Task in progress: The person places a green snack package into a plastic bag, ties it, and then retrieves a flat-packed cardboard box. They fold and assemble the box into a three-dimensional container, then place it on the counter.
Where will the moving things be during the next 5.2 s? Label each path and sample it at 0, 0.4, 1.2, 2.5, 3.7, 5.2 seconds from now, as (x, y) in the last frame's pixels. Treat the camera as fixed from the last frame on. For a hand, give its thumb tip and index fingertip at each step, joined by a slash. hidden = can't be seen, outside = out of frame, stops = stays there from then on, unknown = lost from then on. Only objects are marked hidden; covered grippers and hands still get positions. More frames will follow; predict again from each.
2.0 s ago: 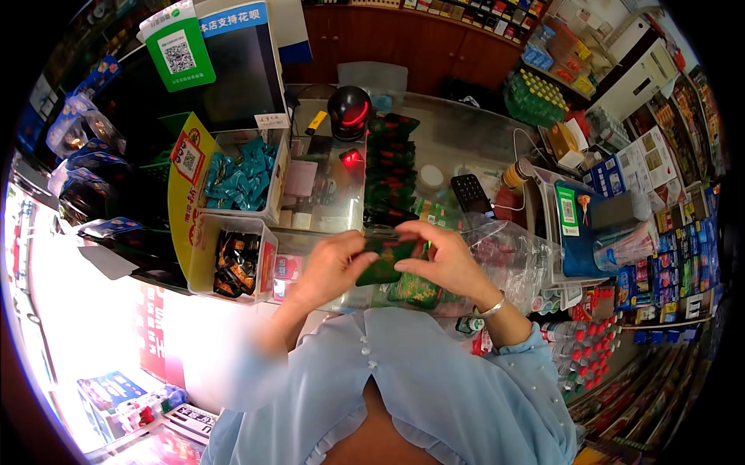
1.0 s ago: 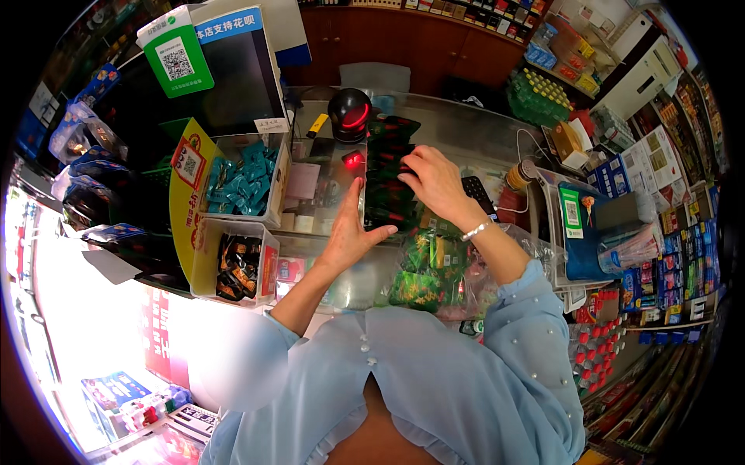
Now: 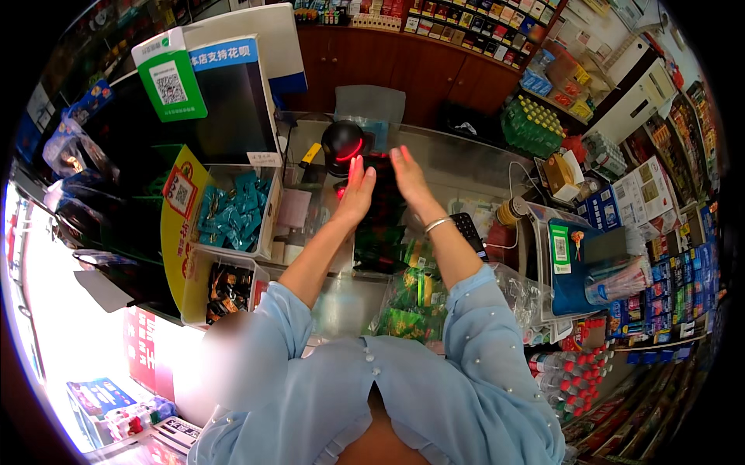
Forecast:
narrow display box of dark green snack packets: (380, 216) (380, 219) (380, 231) outside (77, 317) (91, 244)
left hand: (371, 169)/(357, 157) (352, 149)/(358, 143) (326, 204)/(349, 201) (250, 454)/(228, 397) (98, 338)/(99, 309) (101, 288)/(109, 287)
right hand: (398, 150)/(409, 147) (359, 151)/(370, 142) (391, 173)/(383, 166) (264, 431)/(248, 388) (121, 353)/(119, 329) (118, 276)/(119, 274)

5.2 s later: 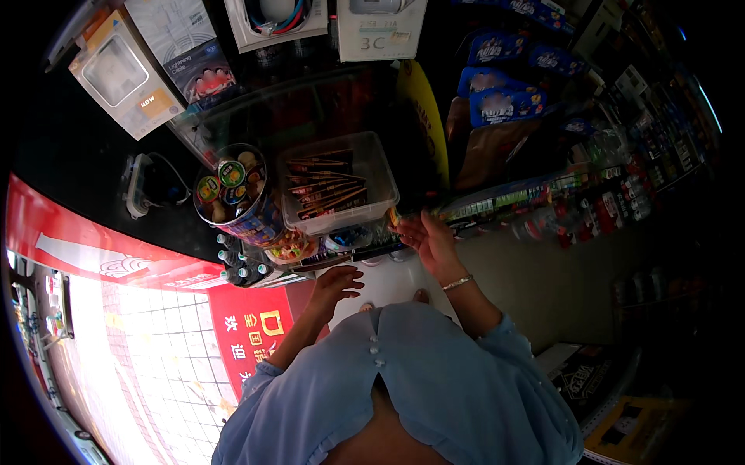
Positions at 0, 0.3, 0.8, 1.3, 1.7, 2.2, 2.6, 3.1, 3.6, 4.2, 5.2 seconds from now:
left hand: (350, 276)/(356, 270) (364, 279)/(368, 272) (363, 282)/(366, 275) (369, 287)/(372, 277) (399, 276)/(397, 261) (306, 208)/(276, 198) (317, 171)/(277, 164) (308, 160)/(283, 158) (308, 157)/(286, 156) (299, 162)/(269, 166) (602, 189)/(596, 182)
right hand: (426, 212)/(413, 216) (424, 212)/(414, 216) (418, 209)/(409, 216) (437, 278)/(433, 281) (494, 303)/(492, 303) (542, 299)/(539, 299) (533, 291)/(530, 290) (525, 269)/(523, 267) (506, 278)/(505, 275) (508, 270)/(506, 268) (598, 265)/(594, 263)

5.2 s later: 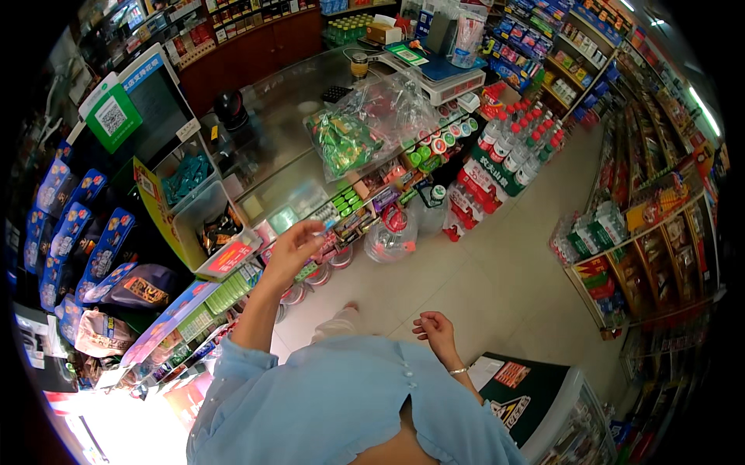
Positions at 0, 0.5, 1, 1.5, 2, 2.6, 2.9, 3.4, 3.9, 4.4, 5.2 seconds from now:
clear plastic bag of green snack packets: (363, 130) (373, 132) (390, 110) (530, 138) (611, 208) (608, 188) (605, 160) (598, 136) (584, 126) (581, 112) (562, 91)
left hand: (320, 239)/(321, 225) (371, 105)/(360, 82) (373, 89)/(374, 84) (493, 125)/(487, 117) (582, 222)/(580, 192) (618, 182)/(618, 187) (617, 164)/(615, 162) (609, 158)/(600, 143) (592, 124)/(593, 127) (590, 111)/(589, 110) (557, 80)/(560, 83)
right hand: (423, 318)/(421, 313) (431, 191)/(436, 186) (418, 127)/(438, 106) (577, 124)/(577, 108) (652, 194)/(651, 189) (633, 194)/(639, 186) (612, 170)/(613, 167) (615, 145)/(612, 145) (606, 128)/(605, 120) (583, 96)/(581, 95) (560, 76)/(560, 70)

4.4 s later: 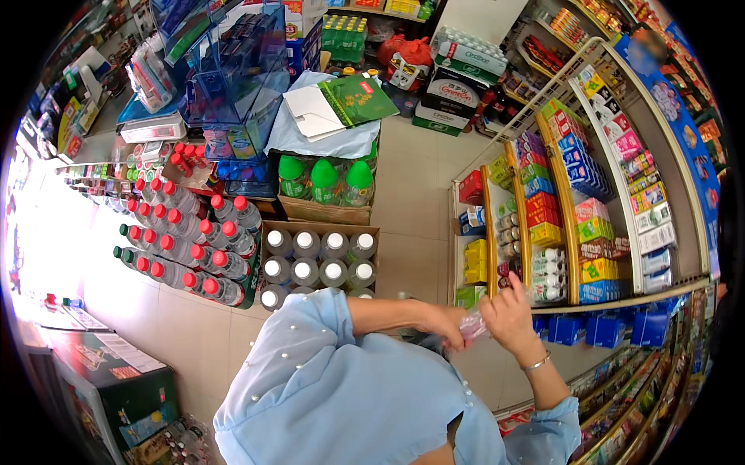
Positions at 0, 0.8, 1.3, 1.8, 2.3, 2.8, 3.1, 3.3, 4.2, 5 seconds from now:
clear plastic bag of green snack packets: (448, 331) (480, 259) (476, 187) (446, 112) (419, 44) (415, 46) (423, 67) (418, 66) (400, 62) (399, 51)
left hand: (459, 353)/(466, 347) (484, 230)/(486, 240) (472, 192)/(472, 186) (431, 112)/(429, 109) (407, 51)/(406, 50) (417, 50)/(416, 47) (409, 64)/(408, 64) (401, 64)/(398, 65) (387, 68)/(382, 68) (388, 59)/(383, 61)
right hand: (489, 309)/(488, 303) (498, 227)/(494, 210) (501, 189)/(486, 175) (467, 104)/(456, 98) (422, 78)/(418, 84) (408, 44)/(404, 44) (410, 57)/(405, 56) (409, 55)/(404, 54) (393, 56)/(386, 54) (399, 43)/(392, 40)

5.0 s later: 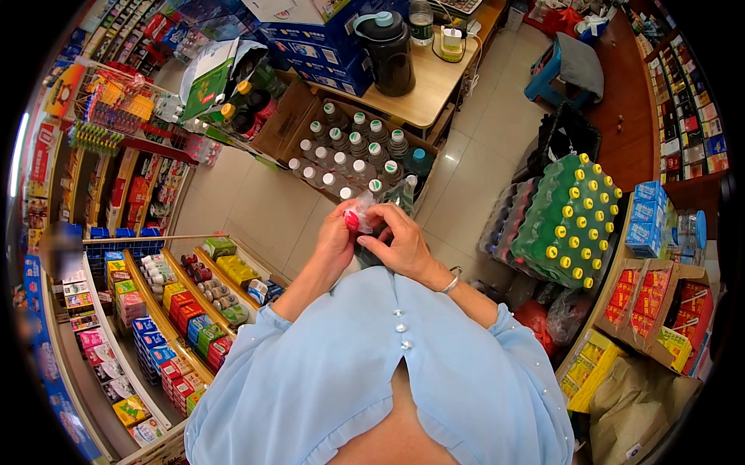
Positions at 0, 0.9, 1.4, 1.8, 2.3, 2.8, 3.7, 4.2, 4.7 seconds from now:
clear plastic bag of green snack packets: (365, 235) (340, 208) (331, 215) (330, 223) (337, 228) (328, 212) (334, 213) (337, 211) (350, 195)
left hand: (360, 210)/(363, 201) (343, 201)/(349, 185) (334, 203)/(334, 191) (331, 216)/(334, 208) (329, 216)/(338, 206) (323, 203)/(328, 186) (337, 218)/(340, 196) (332, 209)/(336, 197) (325, 164)/(336, 155)
right hand: (367, 233)/(369, 216) (336, 217)/(341, 206) (332, 205)/(337, 205) (340, 212)/(344, 211) (348, 217)/(352, 217) (327, 221)/(334, 204) (339, 206)/(343, 204) (346, 197)/(346, 204) (379, 197)/(390, 185)

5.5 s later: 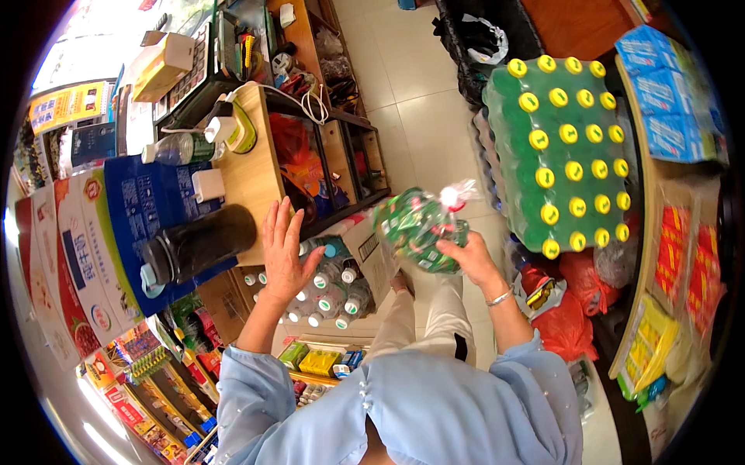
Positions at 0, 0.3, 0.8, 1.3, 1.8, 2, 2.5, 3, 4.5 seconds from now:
clear plastic bag of green snack packets: (420, 229) (414, 171) (363, 166) (360, 160) (370, 159) (362, 157) (291, 163) (260, 173) (247, 170)
left hand: (318, 243)/(302, 213) (310, 246)/(301, 221) (310, 262)/(306, 242) (308, 265)/(305, 246) (304, 264)/(301, 248) (303, 263)/(301, 248) (308, 263)/(305, 248) (309, 264)/(307, 246) (305, 262)/(302, 249)
right hand: (440, 241)/(436, 229) (433, 184)/(427, 183) (386, 176)/(378, 177) (381, 173)/(376, 177) (401, 162)/(399, 180) (391, 166)/(386, 172) (297, 194)/(300, 182) (265, 198)/(271, 191) (285, 145)/(289, 135)

